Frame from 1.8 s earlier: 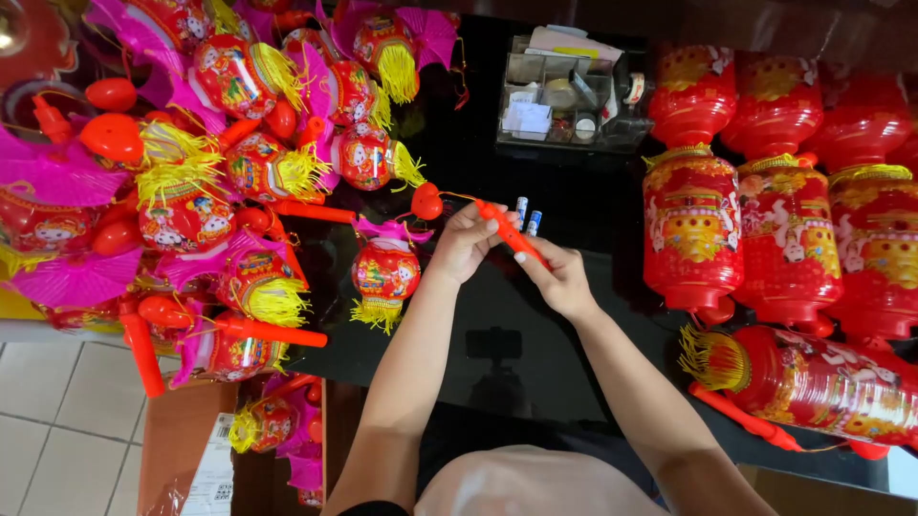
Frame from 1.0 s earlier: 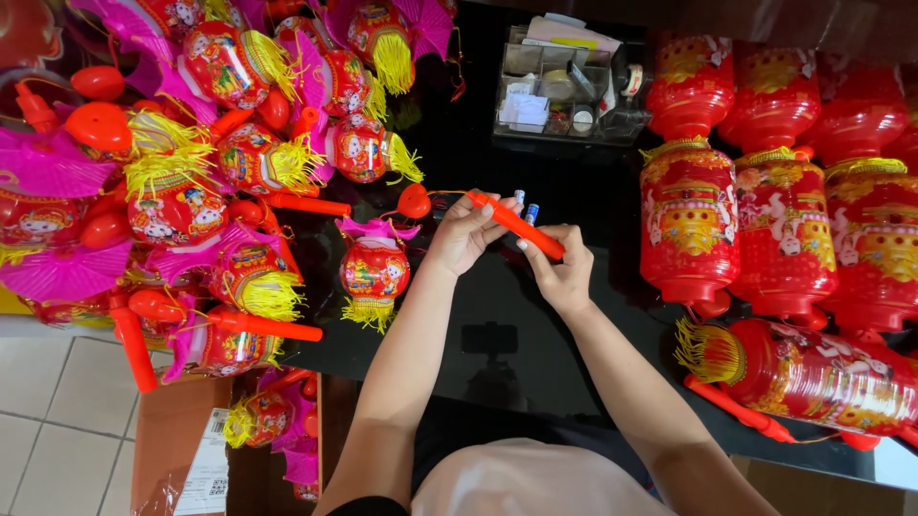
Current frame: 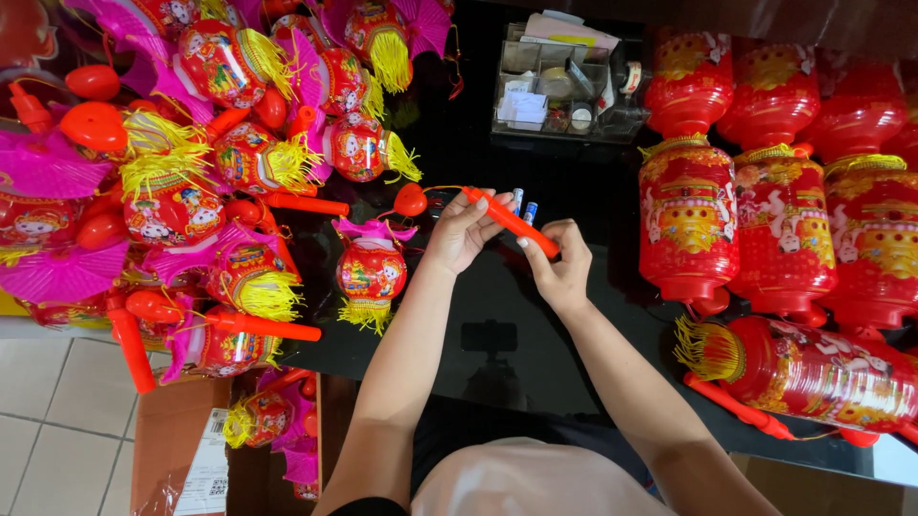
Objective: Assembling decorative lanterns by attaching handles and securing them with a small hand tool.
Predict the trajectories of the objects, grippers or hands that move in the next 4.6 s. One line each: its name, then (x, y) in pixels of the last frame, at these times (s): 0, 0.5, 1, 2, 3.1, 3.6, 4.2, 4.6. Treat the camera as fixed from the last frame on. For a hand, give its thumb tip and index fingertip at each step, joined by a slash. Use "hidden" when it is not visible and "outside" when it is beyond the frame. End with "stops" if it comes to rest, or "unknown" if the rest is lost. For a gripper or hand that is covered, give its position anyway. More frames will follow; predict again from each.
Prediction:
red plastic tube handle: (521, 228) (519, 231) (516, 230) (520, 229) (468, 207) (480, 219) (490, 230) (484, 224)
left hand: (486, 201)/(494, 188) (490, 205)/(495, 192) (491, 204)/(496, 192) (492, 198)/(497, 186) (469, 184)/(456, 185) (496, 196)/(483, 200) (510, 221)/(487, 216) (501, 211)/(478, 210)
right hand: (527, 236)/(544, 238) (528, 236)/(520, 240) (526, 231)/(516, 254) (518, 241)/(529, 228) (526, 208)/(535, 205) (507, 206)/(512, 191) (519, 181)/(522, 165) (517, 182)/(513, 173)

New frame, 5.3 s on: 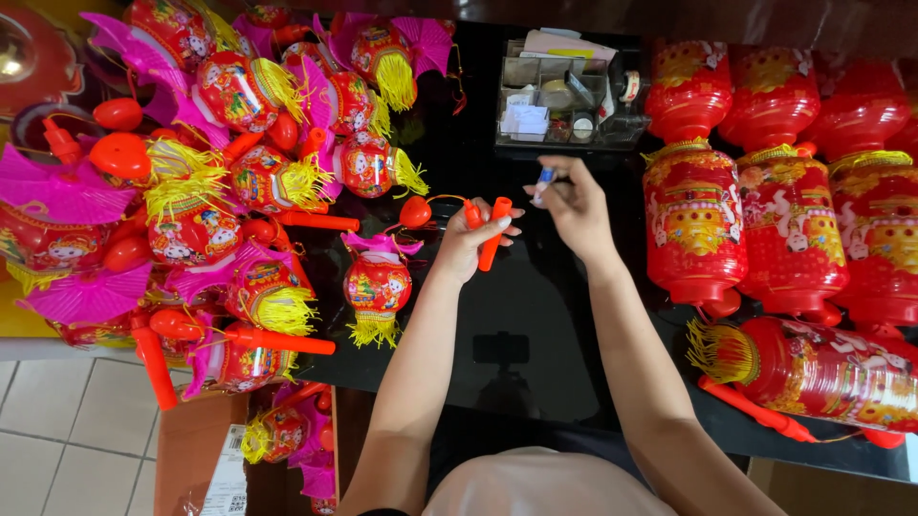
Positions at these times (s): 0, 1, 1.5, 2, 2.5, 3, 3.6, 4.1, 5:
red plastic tube handle: (493, 235) (501, 238) (500, 217) (527, 238) stops
left hand: (510, 222)/(486, 223) (516, 221)/(492, 223) (471, 189)/(475, 194) (503, 210)/(506, 195) (507, 226)/(506, 208) (513, 210)/(509, 202) (512, 223)/(510, 199) (513, 227)/(511, 205) (516, 229)/(515, 205)
right hand: (543, 186)/(542, 161) (514, 196)/(504, 189) (505, 234)/(499, 211) (523, 248)/(526, 227) (527, 247)/(523, 236) (514, 255)/(527, 228) (521, 253)/(529, 235) (516, 255)/(521, 234) (530, 242)/(519, 239)

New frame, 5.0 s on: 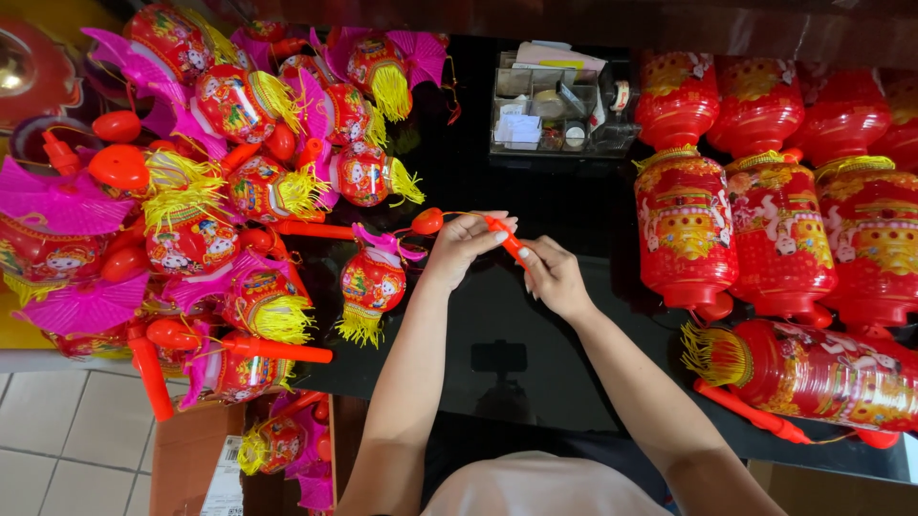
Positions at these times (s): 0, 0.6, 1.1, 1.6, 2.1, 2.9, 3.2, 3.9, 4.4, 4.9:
red plastic tube handle: (518, 251) (516, 251) (521, 261) (527, 268) (515, 250) (520, 252) (523, 271) stops
left hand: (509, 236)/(508, 213) (510, 237)/(506, 224) (510, 244)/(508, 230) (511, 237)/(504, 224) (509, 239)/(501, 225) (519, 242)/(506, 234) (514, 250)/(516, 238) (514, 239)/(529, 221) (521, 239)/(529, 225) (516, 234)/(521, 220)
right hand: (523, 249)/(512, 246) (518, 254)/(512, 253) (526, 238)/(517, 280) (522, 247)/(520, 240) (509, 254)/(514, 239) (506, 256)/(513, 237) (520, 253)/(509, 264) (522, 245)/(516, 264) (527, 241)/(513, 258) (525, 240)/(509, 254)

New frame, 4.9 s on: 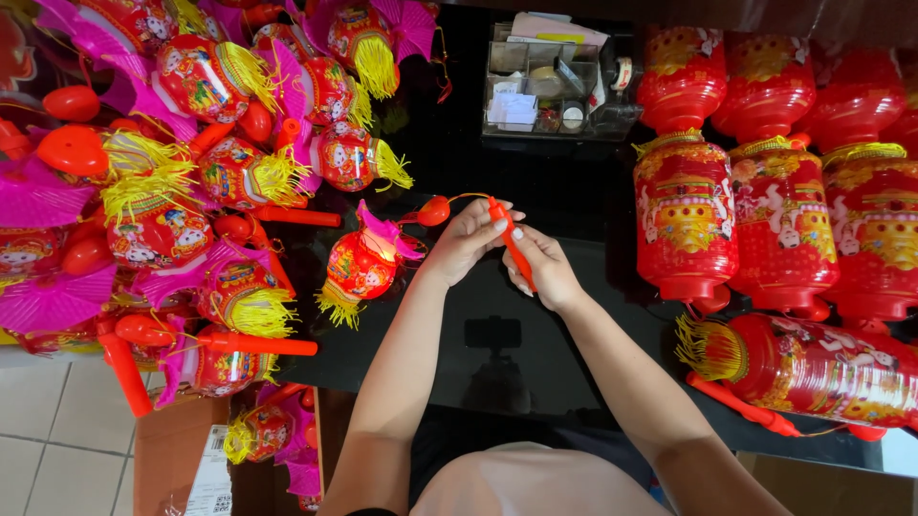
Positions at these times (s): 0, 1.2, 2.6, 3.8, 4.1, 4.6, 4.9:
round red lantern with pink roof and yellow tassel: (361, 264) (361, 264) (361, 264) (361, 264) (397, 241) (466, 222) (488, 231)
red plastic tube handle: (516, 258) (516, 255) (526, 246) (539, 226) (540, 222) (540, 218) (551, 220)
left hand: (508, 223)/(513, 208) (507, 228)/(509, 224) (521, 241)/(522, 215) (519, 222)/(510, 204) (435, 234)/(382, 191) (450, 211)/(451, 208) (469, 241)/(484, 214)
right hand: (517, 230)/(500, 244) (515, 233)/(502, 253) (529, 223)/(506, 228) (535, 212)/(523, 213) (539, 203)/(522, 198) (552, 201)/(528, 186) (561, 199)/(537, 187)

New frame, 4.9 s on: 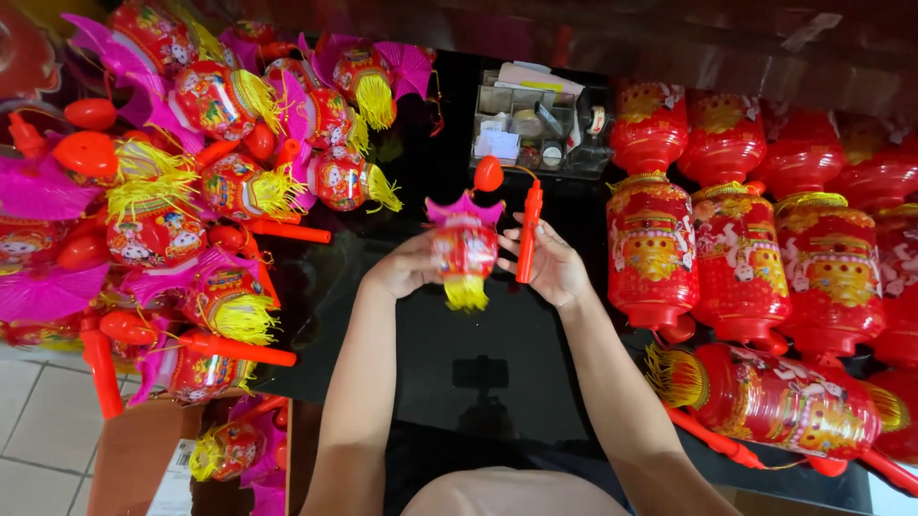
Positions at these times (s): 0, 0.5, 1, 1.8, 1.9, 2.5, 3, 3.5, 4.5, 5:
round red lantern with pink roof and yellow tassel: (463, 248) (460, 257) (459, 242) (450, 246) (450, 245) (414, 235) (344, 224) stops
red plastic tube handle: (528, 247) (516, 257) (515, 247) (517, 260) (518, 260) (524, 249) (513, 251) (511, 267) (509, 248) (504, 253)
left hand: (447, 258)/(464, 236) (452, 280)/(470, 245) (473, 291)/(463, 225) (475, 288)/(453, 255) (474, 296)/(450, 256) (444, 259)/(405, 241) (449, 264)/(442, 241) (487, 254)/(505, 226) (488, 223)/(492, 215) (484, 227)/(490, 218)
right hand: (536, 227)/(515, 215) (529, 235)/(509, 229) (512, 248)/(510, 224) (485, 302)/(494, 282) (488, 305)/(497, 282) (518, 242)/(511, 225) (506, 248)/(502, 229) (512, 255)/(502, 269) (507, 258)/(512, 251) (498, 262)/(505, 268)

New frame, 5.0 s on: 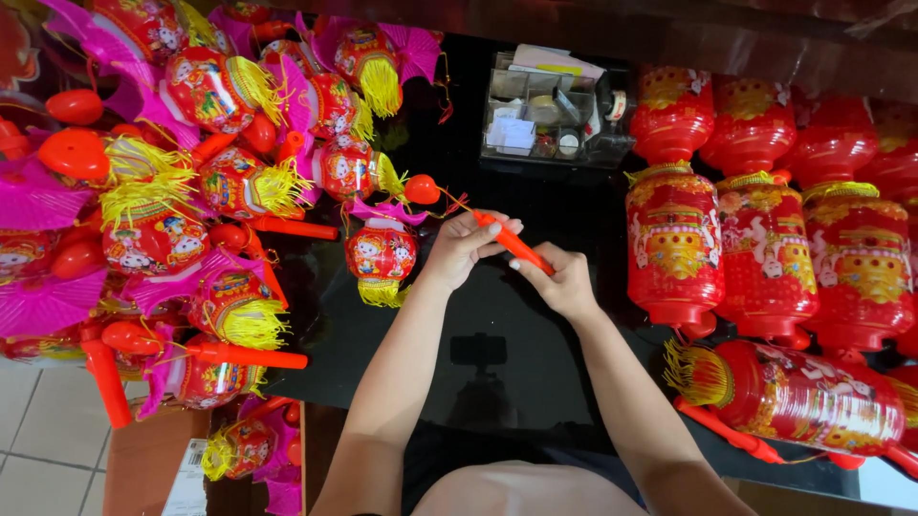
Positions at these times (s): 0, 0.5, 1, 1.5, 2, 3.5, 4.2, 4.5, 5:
red plastic tube handle: (524, 251) (528, 246) (530, 246) (538, 246) (505, 283) (517, 247) (554, 265) (522, 263) (522, 267)
blue and white AA battery: hidden hidden hidden hidden (482, 238) hidden (515, 221) stops
left hand: (503, 225)/(508, 214) (497, 225)/(503, 213) (497, 215)/(503, 209) (488, 204)/(501, 209) (467, 201)/(484, 208) (499, 215)/(511, 224) (493, 213)/(507, 212) (486, 213)/(496, 205) (489, 211)/(492, 211)
right hand: (516, 261)/(524, 267) (539, 246)/(541, 269) (536, 249)/(532, 252) (527, 249)/(540, 239) (494, 292)/(502, 275) (509, 259)/(518, 226) (537, 260)/(537, 245) (508, 261)/(513, 252) (506, 264)/(514, 255)

